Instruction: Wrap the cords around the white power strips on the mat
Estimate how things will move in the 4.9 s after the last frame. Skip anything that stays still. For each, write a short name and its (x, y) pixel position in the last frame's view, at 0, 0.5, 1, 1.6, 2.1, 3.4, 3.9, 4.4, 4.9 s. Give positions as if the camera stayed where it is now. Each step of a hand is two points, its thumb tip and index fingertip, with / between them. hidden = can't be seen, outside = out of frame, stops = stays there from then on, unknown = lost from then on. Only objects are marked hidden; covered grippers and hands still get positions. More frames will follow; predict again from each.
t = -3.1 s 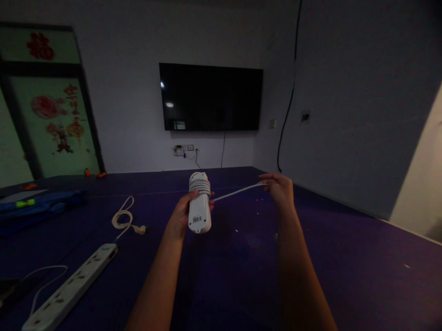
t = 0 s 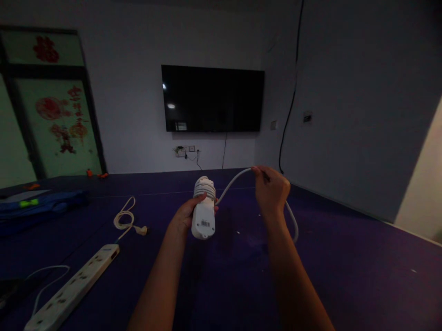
white power strip with blue sockets and cord: (204, 208) (196, 201) (194, 200) (193, 198) (194, 205) (194, 200) (196, 203) (203, 206) (200, 202)
left hand: (206, 195)/(214, 198) (198, 194)/(212, 185) (194, 193)/(209, 184) (191, 185)/(204, 186) (190, 184)/(208, 189) (194, 188)/(204, 182) (193, 184)/(210, 187) (201, 187)/(214, 193) (205, 193)/(209, 188)
right hand: (254, 167)/(251, 170) (262, 173)/(258, 181) (231, 202)/(218, 195) (209, 193)/(207, 196) (224, 180)/(222, 183) (209, 201)/(203, 201) (221, 190)/(218, 192) (238, 176)/(234, 175) (246, 180)/(244, 181)

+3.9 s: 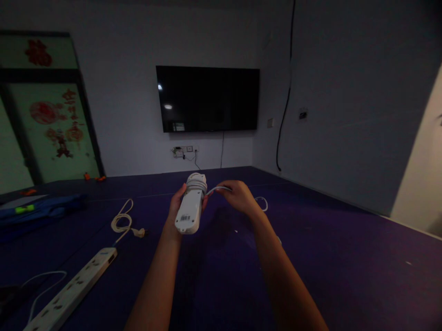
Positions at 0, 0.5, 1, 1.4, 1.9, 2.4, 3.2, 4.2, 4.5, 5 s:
white power strip with blue sockets and cord: (192, 203) (199, 205) (195, 202) (195, 202) (195, 204) (199, 208) (188, 196) (207, 200) (198, 192) (197, 189)
left hand: (188, 184)/(206, 187) (196, 187)/(210, 192) (200, 193)/(205, 188) (201, 194)/(206, 189) (197, 191)/(209, 190) (198, 187)/(212, 191) (191, 185)/(201, 178) (211, 198)/(216, 188) (199, 191)/(205, 178) (195, 188)/(205, 174)
right hand: (217, 189)/(214, 191) (233, 174)/(229, 174) (242, 178)/(240, 180) (226, 197)/(226, 180) (216, 190)/(214, 192) (237, 169)/(237, 172) (212, 201)/(204, 193) (242, 169)/(240, 171) (244, 173)/(241, 176) (212, 191)/(207, 183)

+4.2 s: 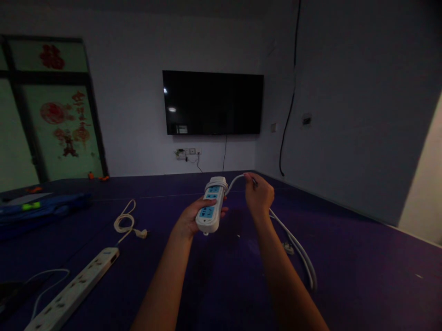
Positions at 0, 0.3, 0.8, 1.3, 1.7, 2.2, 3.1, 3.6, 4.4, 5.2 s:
white power strip with blue sockets and cord: (211, 203) (202, 195) (202, 193) (194, 192) (205, 202) (212, 205) (194, 196) stops
left hand: (216, 201)/(220, 192) (204, 194)/(209, 181) (201, 191)/(210, 178) (182, 185)/(205, 179) (192, 184)/(221, 192) (214, 198)/(220, 196) (193, 190)/(207, 180) (189, 190)/(205, 185) (196, 194)/(208, 186) (192, 187)/(212, 184)
right hand: (247, 174)/(245, 176) (248, 177)/(245, 180) (216, 195)/(211, 187) (215, 191)/(213, 193) (240, 174)/(237, 179) (261, 167)/(252, 175) (221, 185)/(218, 178) (228, 183)/(223, 183) (261, 172)/(255, 172) (227, 180)/(222, 185)

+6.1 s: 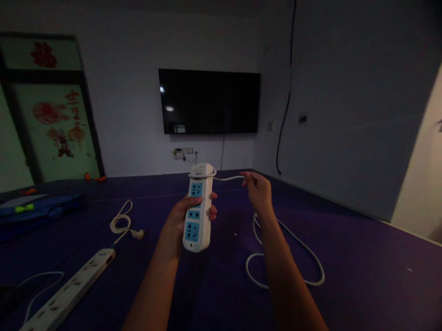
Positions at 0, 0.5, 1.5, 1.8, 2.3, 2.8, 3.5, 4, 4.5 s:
white power strip with blue sockets and cord: (199, 207) (200, 206) (187, 205) (148, 203) (117, 196) (156, 211) (189, 229) (188, 235) (184, 236)
left hand: (204, 201)/(214, 197) (199, 189)/(214, 187) (192, 191)/(201, 191) (147, 185)/(171, 180) (119, 187)/(127, 181) (160, 223)/(168, 195) (192, 236)/(205, 227) (192, 241)/(202, 235) (219, 209)/(218, 197)
right hand: (245, 172)/(239, 176) (216, 193)/(209, 185) (285, 169)/(278, 174) (260, 172)/(259, 178) (251, 207)/(249, 210) (305, 186)/(288, 191) (325, 166)/(304, 176) (330, 167)/(307, 176) (266, 170)/(264, 177)

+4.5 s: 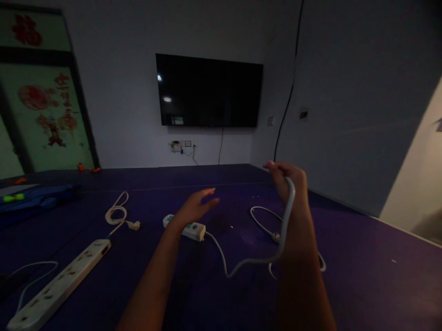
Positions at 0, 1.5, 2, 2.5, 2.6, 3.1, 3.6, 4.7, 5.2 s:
left hand: (217, 201)/(216, 190) (129, 161)/(114, 151) (235, 198)/(227, 181) (179, 168)/(184, 175) (162, 164)/(169, 172) (117, 162)/(129, 170) (50, 176)/(79, 179) unknown
right hand: (267, 163)/(264, 170) (241, 171)/(236, 172) (255, 156)/(235, 154) (223, 186)/(219, 181) (230, 200)/(227, 192) (258, 241)/(253, 236) (254, 243)/(249, 239) (199, 237)/(195, 237) (192, 252)/(182, 224)

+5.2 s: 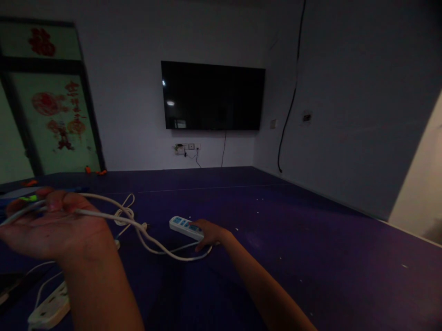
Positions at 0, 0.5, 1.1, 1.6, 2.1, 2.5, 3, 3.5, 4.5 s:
white power strip with blue sockets and cord: (190, 228) (218, 214) (280, 217) stops
right hand: (199, 254)/(188, 226) (222, 224)/(216, 212) (280, 220)/(283, 221) (271, 223)/(277, 221) (238, 222)/(234, 200) (192, 254)/(180, 229) (209, 210)/(211, 215) (231, 179)/(240, 192) (249, 172)/(254, 184)

